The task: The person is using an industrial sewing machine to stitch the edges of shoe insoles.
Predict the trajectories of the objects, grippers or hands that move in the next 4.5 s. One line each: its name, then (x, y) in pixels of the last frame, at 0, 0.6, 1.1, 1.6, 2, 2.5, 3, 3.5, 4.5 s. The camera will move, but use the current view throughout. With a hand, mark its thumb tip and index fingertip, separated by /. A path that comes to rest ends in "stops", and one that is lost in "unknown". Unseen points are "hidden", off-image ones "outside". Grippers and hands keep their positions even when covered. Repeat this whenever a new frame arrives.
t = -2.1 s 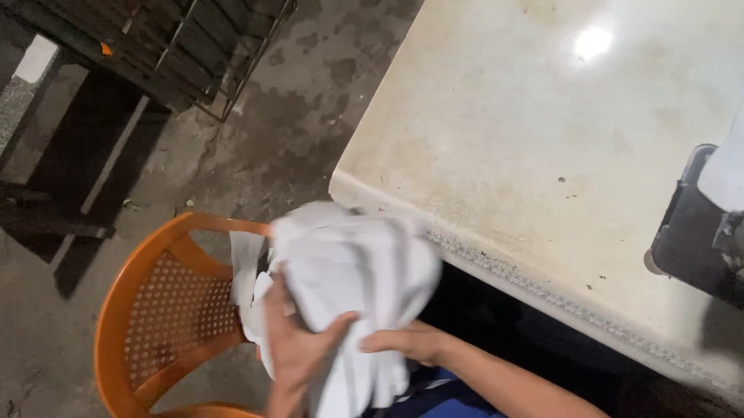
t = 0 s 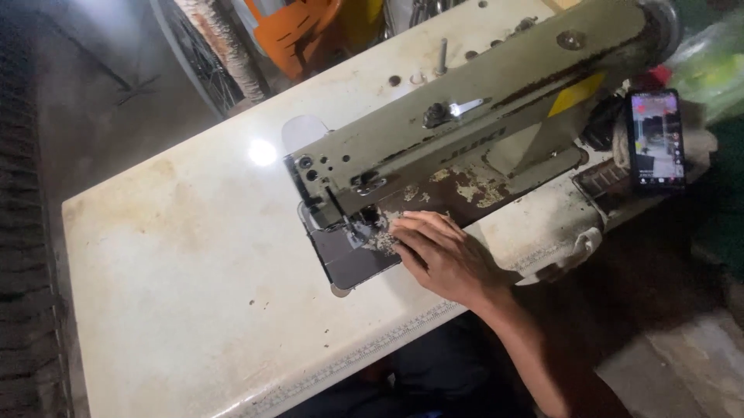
white insole: (305, 137) (305, 137) (305, 137) (305, 137) (305, 137) (305, 137) (305, 137) (305, 137) (288, 148)
white insole: hidden hidden (362, 344) (378, 318) (376, 316) (379, 311) (378, 311) (377, 305) (367, 295)
right hand: (398, 247)/(392, 236) (392, 256)/(382, 241) (380, 331)/(345, 327) (386, 293)/(362, 285) (390, 326)/(367, 286) (398, 327)/(369, 282) (393, 322)/(367, 279) (384, 302)/(367, 274) (381, 311)/(362, 273)

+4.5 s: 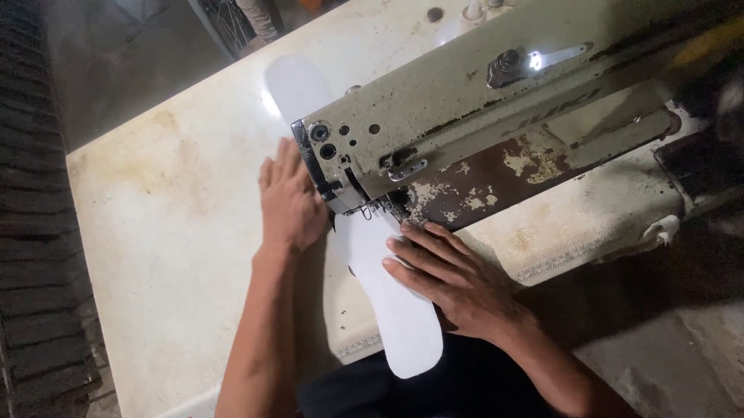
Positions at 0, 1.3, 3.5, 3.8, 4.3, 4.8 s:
white insole: (302, 104) (114, 187) stops
white insole: (389, 284) (363, 227) (306, 118) stops
white insole: hidden hidden outside (403, 350) (406, 314) (402, 304)
left hand: (316, 194)/(308, 147) (138, 226)/(121, 213) (192, 413)/(177, 400) (350, 322)/(349, 298) (367, 294)/(373, 250) (357, 278)/(370, 239)
right hand: (405, 302)/(386, 261) (413, 279)/(387, 257) (389, 311)/(376, 280) (410, 327)/(380, 312) (417, 288)/(387, 272) (418, 272)/(385, 261)

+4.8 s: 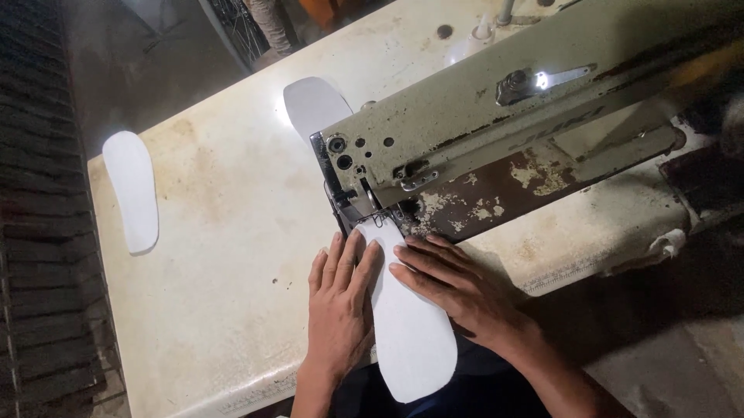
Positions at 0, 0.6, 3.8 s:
white insole: (407, 309) (407, 307) (393, 287)
left hand: (363, 282)/(376, 244) (366, 279)/(377, 245) (394, 342)/(395, 302)
right hand: (422, 277)/(390, 266) (421, 282)/(395, 268) (743, 135)/(712, 107)

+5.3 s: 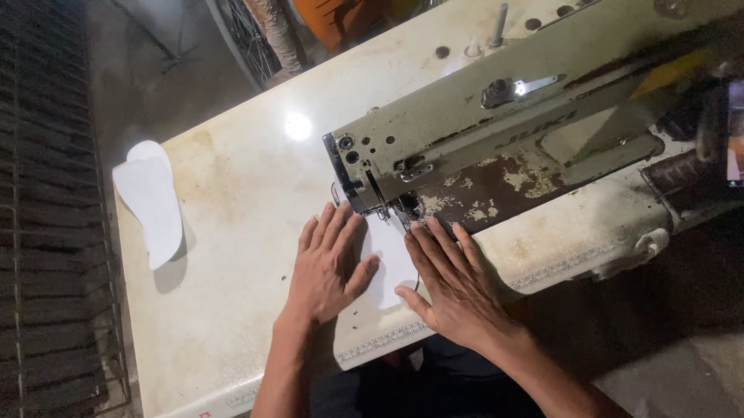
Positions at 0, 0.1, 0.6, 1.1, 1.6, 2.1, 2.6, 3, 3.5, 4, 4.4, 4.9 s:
white insole: (381, 244) (381, 240) (375, 226) (356, 211) (361, 231) (379, 260) (385, 248) (380, 239) (376, 229) (373, 224) (369, 220) (354, 197)
left hand: (374, 259)/(359, 212) (368, 247)/(354, 207) (358, 228)/(367, 192) (356, 220)/(348, 207) (361, 279)/(347, 242) (418, 335)/(393, 301) (389, 285)/(371, 232) (384, 267)/(364, 222) (368, 245)/(357, 198) (369, 231)/(355, 182) (362, 222)/(351, 180) (351, 221)/(341, 189)
right hand: (396, 292)/(406, 234) (395, 288)/(406, 230) (392, 273)/(399, 236) (389, 273)/(395, 236) (391, 279)/(401, 228) (401, 274)/(400, 237) (408, 268)/(401, 237) (409, 267)/(402, 234) (408, 265)/(402, 248) (398, 271)/(400, 243) (393, 274)/(398, 239) (393, 276)/(396, 239)

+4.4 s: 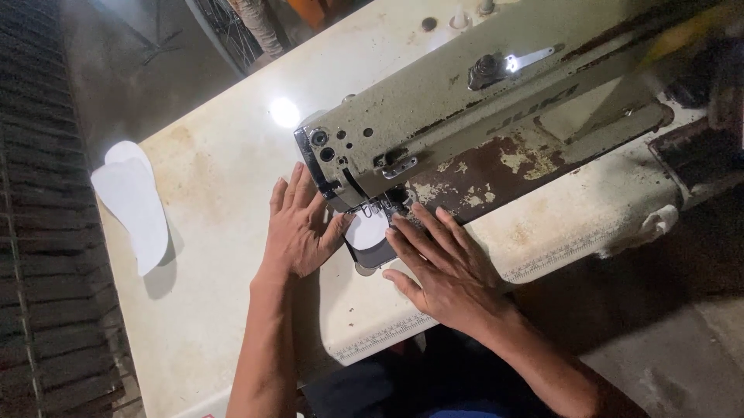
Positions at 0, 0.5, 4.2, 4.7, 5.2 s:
white insole: (358, 215) (341, 192) (358, 220) (350, 214) (341, 199)

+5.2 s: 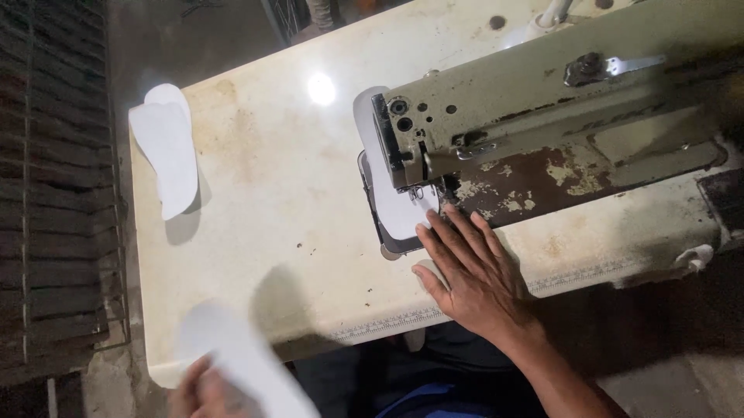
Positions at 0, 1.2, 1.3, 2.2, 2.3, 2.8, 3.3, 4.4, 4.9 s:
white insole: (389, 176) (388, 135) (388, 135) (388, 135) (388, 135) (349, 84) (244, 134) (194, 140) (194, 140)
white insole: (244, 366) (430, 308) (432, 307) (430, 284) (431, 280) (427, 268) (415, 255) (412, 236) (411, 228)
left hand: (210, 360)/(203, 390) (402, 292)/(410, 258) (407, 290)/(411, 255) (408, 286)/(409, 235) (392, 271)/(399, 228) (362, 205)/(354, 195) (201, 180)/(201, 161) (410, 266)/(400, 218) (409, 258)/(394, 205)
right hand: (417, 269)/(419, 226) (456, 276)/(424, 253) (454, 277)/(424, 254) (456, 269)/(425, 251) (449, 276)/(426, 248) (438, 294)/(433, 245) (430, 305)/(417, 255) (408, 318)/(427, 237) (406, 303)/(430, 229)

